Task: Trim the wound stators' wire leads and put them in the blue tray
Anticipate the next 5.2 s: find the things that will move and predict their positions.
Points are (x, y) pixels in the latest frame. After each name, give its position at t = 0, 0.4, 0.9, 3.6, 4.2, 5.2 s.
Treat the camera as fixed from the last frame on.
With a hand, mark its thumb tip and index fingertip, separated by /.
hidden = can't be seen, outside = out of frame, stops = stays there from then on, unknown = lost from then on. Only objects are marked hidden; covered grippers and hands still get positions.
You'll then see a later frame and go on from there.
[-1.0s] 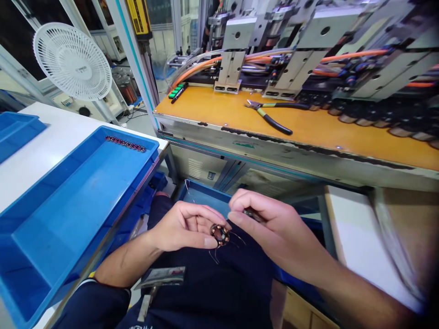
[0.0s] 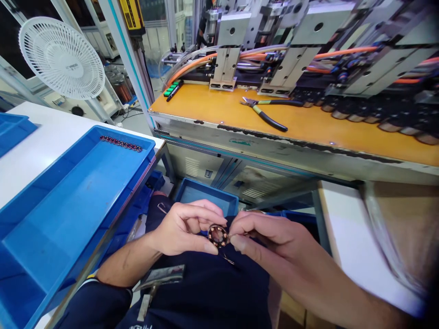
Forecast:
copper-wound stator: (219, 236) (213, 238) (215, 235) (220, 225) (213, 212) (215, 215)
left hand: (219, 258)/(225, 223) (212, 262)/(221, 229) (214, 257)/(224, 228) (206, 219)/(219, 218) (215, 228)/(206, 199) (206, 217)/(208, 212)
right hand: (228, 233)/(235, 251) (240, 240)/(230, 234) (235, 237)/(225, 241) unknown

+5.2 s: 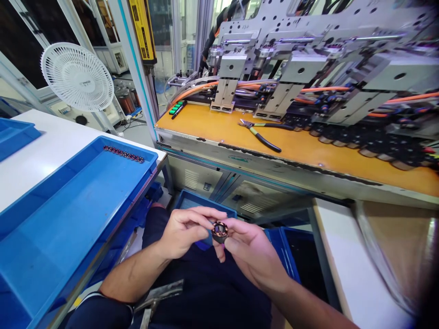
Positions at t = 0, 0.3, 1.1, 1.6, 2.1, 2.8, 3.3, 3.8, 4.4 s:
copper-wound stator: (219, 230) (232, 222) (224, 227) (219, 231) (215, 222) (197, 209) (204, 211) (202, 214) (203, 216)
green and black wire cutters: (259, 132) (259, 132) (259, 132) (259, 132) (259, 132) (270, 149) (230, 247) stops
left hand: (211, 232)/(212, 227) (212, 221)/(211, 211) (226, 239)/(229, 223) (223, 240)/(233, 227) (216, 231)/(225, 225) (200, 213)/(205, 208) (204, 216)/(210, 209) (203, 219)/(209, 212) (203, 222)/(210, 215)
right hand: (221, 237)/(213, 234) (233, 222)/(234, 218) (238, 234)/(237, 235) (247, 253)/(227, 239) (259, 152)/(263, 137) (265, 163)/(267, 145) (232, 274)/(225, 234) (229, 267)/(219, 229) (231, 269)/(220, 233)

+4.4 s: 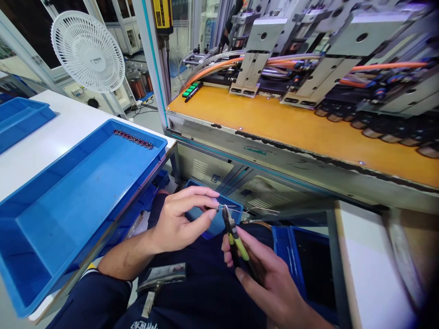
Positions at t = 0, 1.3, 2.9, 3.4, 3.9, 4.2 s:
copper-wound stator: (213, 207) (212, 212) (131, 155) hidden hidden hidden
green and black wire cutters: (235, 242) (240, 250) hidden hidden (267, 108) (255, 106)
left hand: (213, 213)/(221, 207) (208, 224)/(205, 212) (137, 152)/(137, 151) (155, 154)/(149, 150) (156, 151)/(153, 153) (143, 161)/(144, 164)
right hand: (238, 263)/(229, 226) (247, 281)/(234, 235) unknown

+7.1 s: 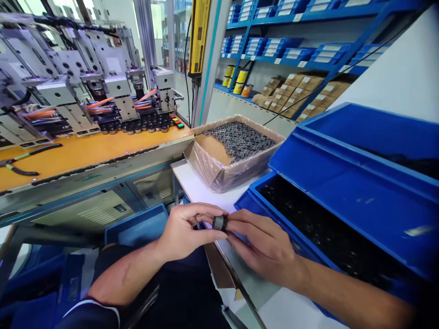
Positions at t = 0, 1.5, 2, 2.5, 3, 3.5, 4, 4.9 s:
steel stator core: (218, 223) (218, 230) (191, 215) (178, 202) (199, 203) (209, 220) (210, 229) (214, 239)
black plastic insulator cap: (225, 223) (220, 226) (191, 210) (178, 198) (195, 204) (205, 220) (206, 228) (210, 238)
black plastic insulator cap: hidden hidden hidden hidden (255, 186) (217, 222) (218, 232) (221, 241)
left hand: (228, 241)/(225, 215) (223, 239)/(222, 224) (200, 228)/(190, 213) (188, 215)/(183, 196) (211, 220)/(205, 197) (222, 242)/(216, 212) (222, 256)/(218, 222) (223, 268)/(224, 231)
right hand: (230, 227)/(223, 229) (236, 234)/(227, 224) unknown

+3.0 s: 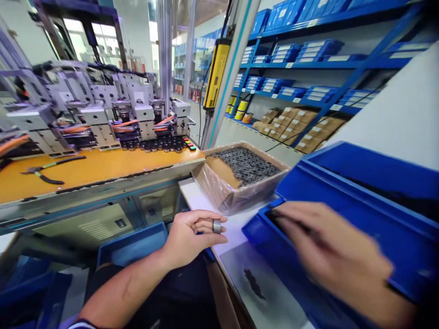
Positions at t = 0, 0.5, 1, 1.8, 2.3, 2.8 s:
steel stator core: (217, 226) (227, 244) (230, 253) (234, 263) (235, 262) (235, 258)
black plastic insulator cap: (213, 226) (223, 243) (226, 251) (230, 262) (231, 261) hidden
black plastic insulator cap: (273, 215) (236, 247) (238, 257) (241, 267) (243, 267) (236, 253)
left hand: (231, 244)/(222, 220) (242, 268)/(233, 236) (244, 282)/(237, 246) (245, 296)/(243, 256) (249, 290)/(244, 254) (242, 272)/(240, 248)
right hand: (285, 220)/(278, 214) (246, 253)/(238, 240) (248, 268)/(240, 263) (244, 275)/(243, 264) (244, 274)/(242, 257) (246, 261)/(237, 253)

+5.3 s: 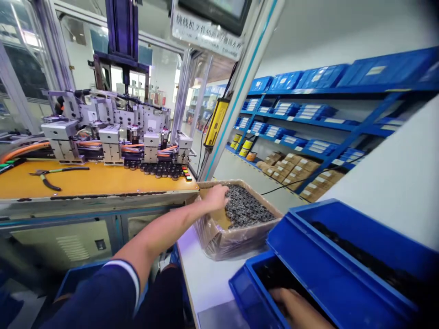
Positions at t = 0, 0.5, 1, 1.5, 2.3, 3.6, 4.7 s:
steel stator core: hidden (207, 256) (212, 303) (213, 303) (210, 304) (209, 310) (194, 291)
black plastic insulator cap: hidden (258, 256) (218, 307) (219, 307) (216, 309) (214, 316) (196, 286)
left hand: (231, 199)/(229, 194) (214, 277)/(215, 248) outside/(220, 295) outside/(220, 293) outside/(220, 295) outside/(216, 299) (200, 310)/(203, 290)
right hand: (273, 311)/(269, 314) (258, 264)/(254, 256) (231, 309)/(217, 294) (224, 316)/(220, 298) (224, 318)/(217, 305) (219, 323)/(212, 307) unknown

